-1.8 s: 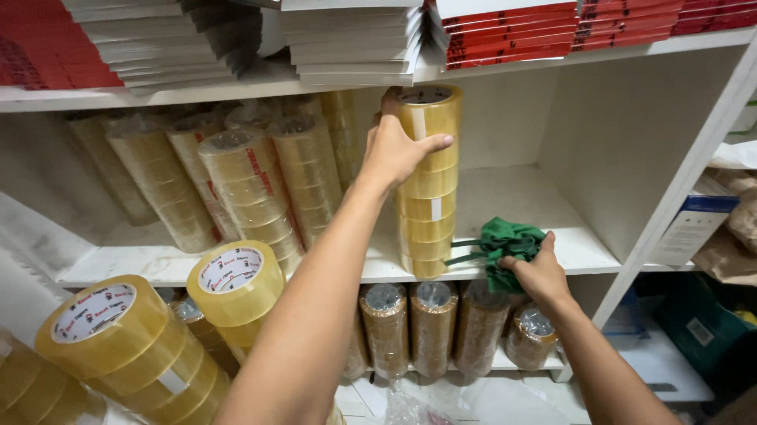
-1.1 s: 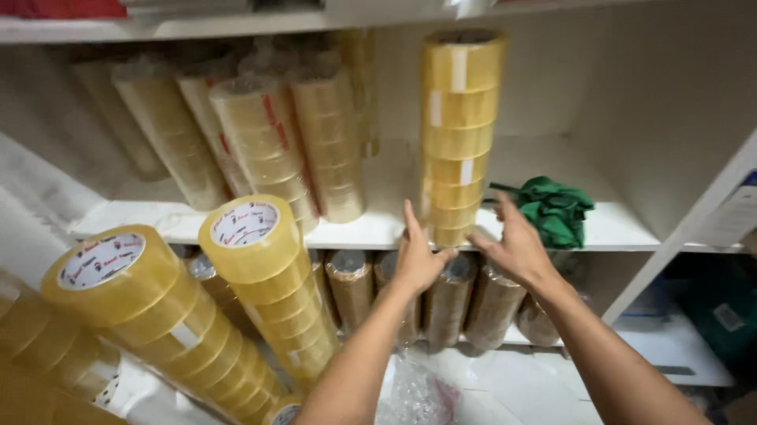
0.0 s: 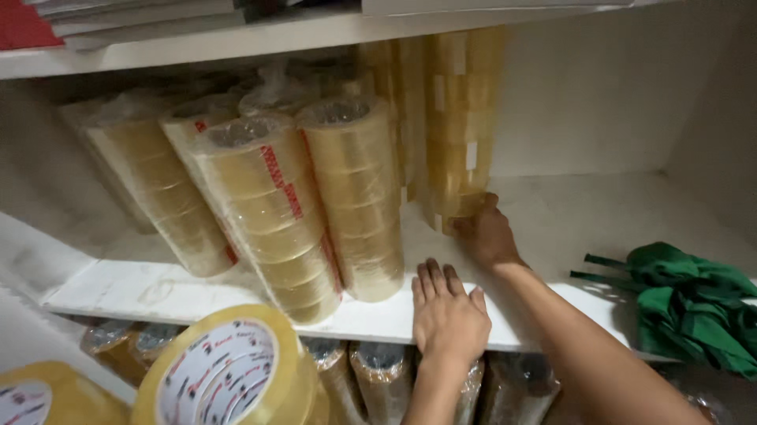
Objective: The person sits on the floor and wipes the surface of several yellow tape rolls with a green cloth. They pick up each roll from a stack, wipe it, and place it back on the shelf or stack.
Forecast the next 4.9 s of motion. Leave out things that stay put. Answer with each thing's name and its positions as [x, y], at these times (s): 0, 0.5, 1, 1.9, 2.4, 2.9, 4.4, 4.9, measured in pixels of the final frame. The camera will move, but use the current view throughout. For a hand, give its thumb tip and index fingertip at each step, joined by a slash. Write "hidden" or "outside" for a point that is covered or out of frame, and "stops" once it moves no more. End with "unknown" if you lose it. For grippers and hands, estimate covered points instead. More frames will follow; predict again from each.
stack of yellow tape rolls: [461, 128] [442, 110] [445, 113] hidden hidden hidden hidden hidden
green cloth: [695, 307] [695, 307] [695, 307] [577, 333] outside outside hidden hidden
left hand: [477, 289]/[443, 265] [479, 300]/[445, 273] [479, 300]/[445, 272] outside outside outside unknown
right hand: [456, 222]/[479, 205] [441, 198]/[474, 177] [442, 204]/[476, 174] [575, 376]/[608, 290] outside outside unknown

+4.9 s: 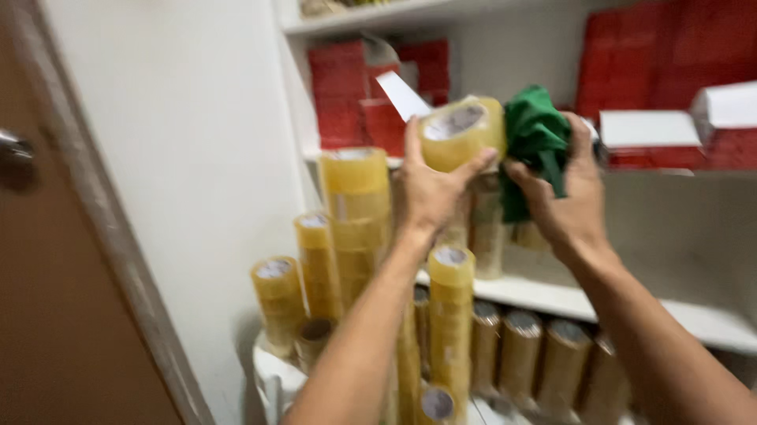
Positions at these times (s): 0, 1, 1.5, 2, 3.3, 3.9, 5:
green cloth: [535, 142] [572, 331] [555, 339] [550, 352] [506, 341] [507, 349] [506, 333]
yellow tape roll: [461, 133] [514, 315] [501, 319] [502, 340] [485, 339] [486, 355] [478, 340]
left hand: [497, 157]/[417, 115] [527, 320]/[484, 294] [463, 304]/[487, 308] [477, 318]/[501, 322] [487, 340]/[490, 324] [505, 350]/[497, 326] [458, 318]/[467, 324]
right hand: [511, 160]/[557, 110] [563, 348]/[585, 309] [547, 347]/[570, 309] [533, 356]/[546, 315] [513, 366]/[512, 323] [513, 371]/[510, 337] [513, 362]/[510, 321]

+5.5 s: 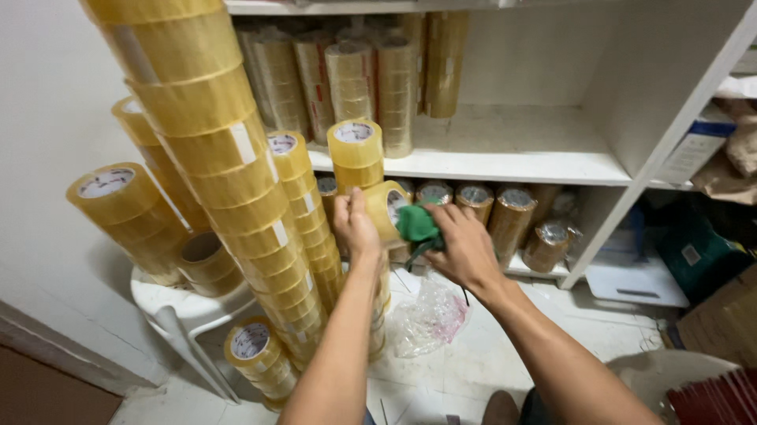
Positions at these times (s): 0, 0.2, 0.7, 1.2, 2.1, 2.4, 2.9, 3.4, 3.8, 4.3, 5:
green cloth: [418, 227] [424, 217] [427, 236] [433, 229] [442, 229] [448, 214] [456, 223] [457, 218] [451, 219] [457, 216] [459, 214]
yellow tape roll: [387, 213] [401, 220] [399, 222] [410, 203] [426, 194] [431, 188] [435, 186] [448, 185] [441, 190] [443, 185] [441, 183]
left hand: [350, 191]/[359, 202] [378, 188]/[384, 202] [378, 192]/[383, 204] [418, 192]/[412, 184] [433, 188]/[399, 184] [439, 179]/[398, 191] [444, 183]/[412, 178] [435, 187]/[414, 185] [431, 183]/[426, 189] [440, 180]/[434, 190] [445, 180]/[439, 182]
right hand: [430, 255]/[423, 211] [430, 240]/[430, 202] [426, 252]/[423, 214] [422, 233]/[451, 197] [428, 220]/[434, 203] [437, 234]/[463, 202] [448, 211]/[468, 183] [444, 221]/[485, 180] [440, 233]/[484, 176] [443, 218]/[498, 175] [440, 223]/[489, 162]

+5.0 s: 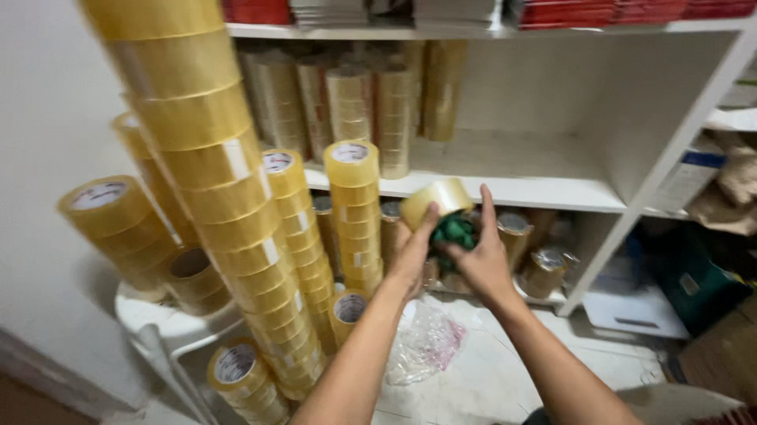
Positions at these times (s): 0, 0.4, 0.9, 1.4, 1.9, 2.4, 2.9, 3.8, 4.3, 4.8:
green cloth: [453, 236] [446, 243] [430, 245] [456, 253] [433, 206] [414, 237] [417, 233] [446, 233] [449, 247] [450, 234]
yellow tape roll: [435, 204] [436, 210] [423, 199] [389, 199] [403, 217] [382, 219] [390, 227] [418, 196] [427, 211] [428, 203]
left hand: [439, 202]/[434, 203] [444, 200]/[427, 219] [394, 192]/[424, 202] [344, 187]/[376, 182] [376, 188]/[387, 184] [351, 205]/[359, 198] [387, 194]/[392, 207] [423, 209]/[397, 200] [411, 204]/[393, 194] [417, 198]/[388, 199]
right hand: [434, 245]/[484, 185] [435, 257]/[475, 197] [432, 249]/[474, 200] [454, 269]/[450, 223] [441, 245]/[451, 194] [426, 280]/[427, 227] [425, 272]/[410, 228] [436, 230]/[454, 202] [434, 245]/[453, 214] [434, 253]/[486, 197]

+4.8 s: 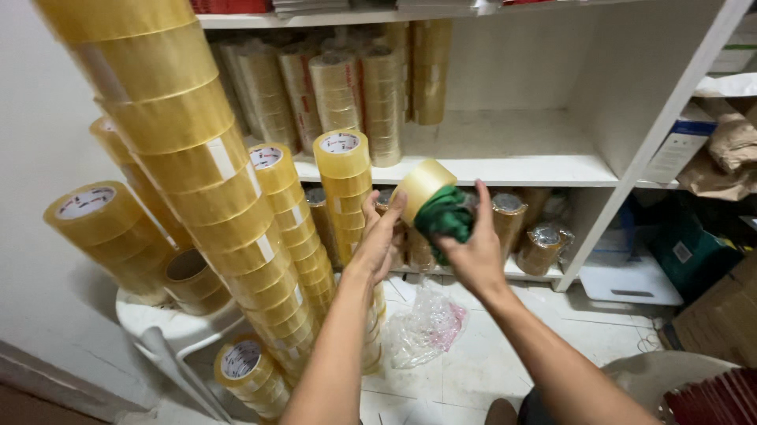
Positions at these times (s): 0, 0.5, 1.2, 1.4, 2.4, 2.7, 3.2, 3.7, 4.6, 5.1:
green cloth: [446, 220] [432, 220] [444, 203] [431, 205] [458, 221] [480, 222] [499, 175] [498, 177] [381, 66] outside
yellow tape roll: [422, 190] [416, 190] [406, 200] [405, 219] [418, 205] [434, 196] [440, 167] [446, 164] hidden hidden
left hand: [410, 186]/[382, 188] [408, 186]/[386, 187] [433, 240]/[390, 178] [426, 252]/[414, 191] [443, 210]/[398, 202] [449, 223]/[425, 208] [451, 187]/[436, 170] [455, 183]/[443, 165] [196, 4]/outside outside
right hand: [431, 240]/[480, 180] [433, 254]/[452, 175] [472, 239]/[455, 193] [453, 247]/[437, 197] [451, 205]/[460, 201] [466, 213]/[476, 212] [488, 196]/[499, 169] [480, 200]/[495, 174] [384, 106]/[402, 36] [276, 28]/outside

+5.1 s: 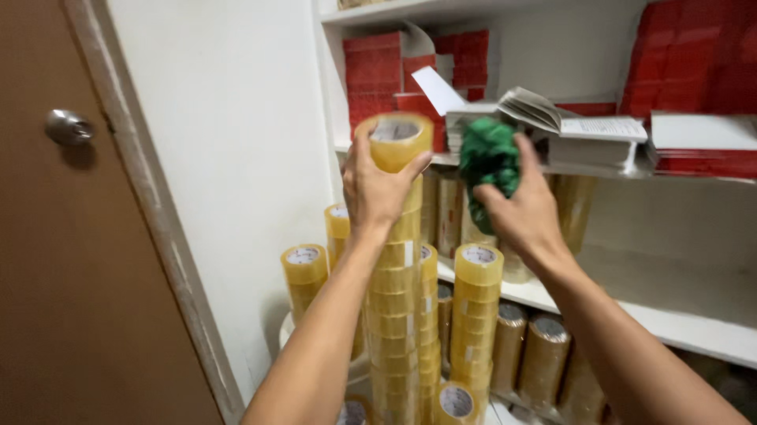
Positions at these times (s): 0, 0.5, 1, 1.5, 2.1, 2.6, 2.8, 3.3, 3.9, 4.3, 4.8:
green cloth: [488, 165] [598, 293] [576, 330] [603, 336] [577, 336] [587, 339] [572, 333] [588, 341] [609, 348] [584, 337] [592, 335]
yellow tape roll: [395, 141] [532, 287] [519, 314] [543, 318] [518, 324] [524, 328] [514, 324] [532, 329] [557, 328] [524, 326] [529, 316]
left hand: [432, 156]/[375, 120] [568, 312]/[498, 263] [540, 317]/[501, 293] [507, 305]/[512, 304] [488, 302]/[520, 307] [501, 307]/[494, 300] [543, 326]/[505, 304] [528, 327]/[511, 310] [539, 321]/[524, 309] [527, 323]/[499, 306] [494, 306]/[498, 309]
right hand: [472, 192]/[512, 132] [597, 323]/[619, 273] [576, 366]/[595, 320] [598, 370]/[627, 324] [579, 380]/[595, 322] [579, 377]/[610, 325] [567, 376]/[591, 324] [575, 375]/[604, 329] [578, 359]/[616, 333] [564, 367]/[603, 327] [576, 368]/[613, 327]

